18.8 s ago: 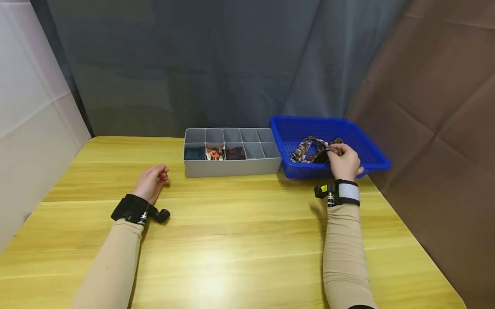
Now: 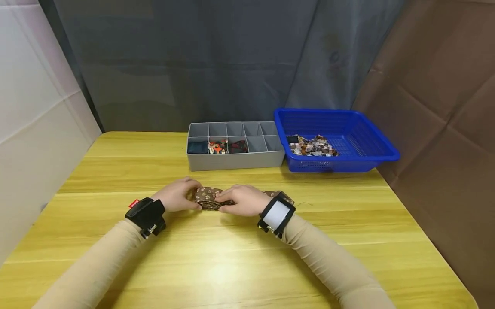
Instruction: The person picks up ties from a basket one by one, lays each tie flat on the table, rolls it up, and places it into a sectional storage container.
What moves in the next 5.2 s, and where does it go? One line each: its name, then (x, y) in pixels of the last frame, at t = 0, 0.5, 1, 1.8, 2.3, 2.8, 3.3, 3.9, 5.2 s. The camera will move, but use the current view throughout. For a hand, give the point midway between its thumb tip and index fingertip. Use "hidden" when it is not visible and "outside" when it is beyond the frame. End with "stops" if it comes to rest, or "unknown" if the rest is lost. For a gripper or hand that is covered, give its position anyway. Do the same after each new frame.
brown floral tie: (209, 198) (189, 195) (209, 194) (215, 195) (205, 196) (193, 192) (221, 203) (209, 207) (197, 202)
left hand: (207, 198) (188, 191) (209, 186) (220, 191) (200, 196) (196, 184) (222, 202) (209, 214) (197, 200)
right hand: (222, 205) (203, 203) (223, 203) (229, 200) (220, 202) (210, 201) (230, 200) (214, 184) (207, 191)

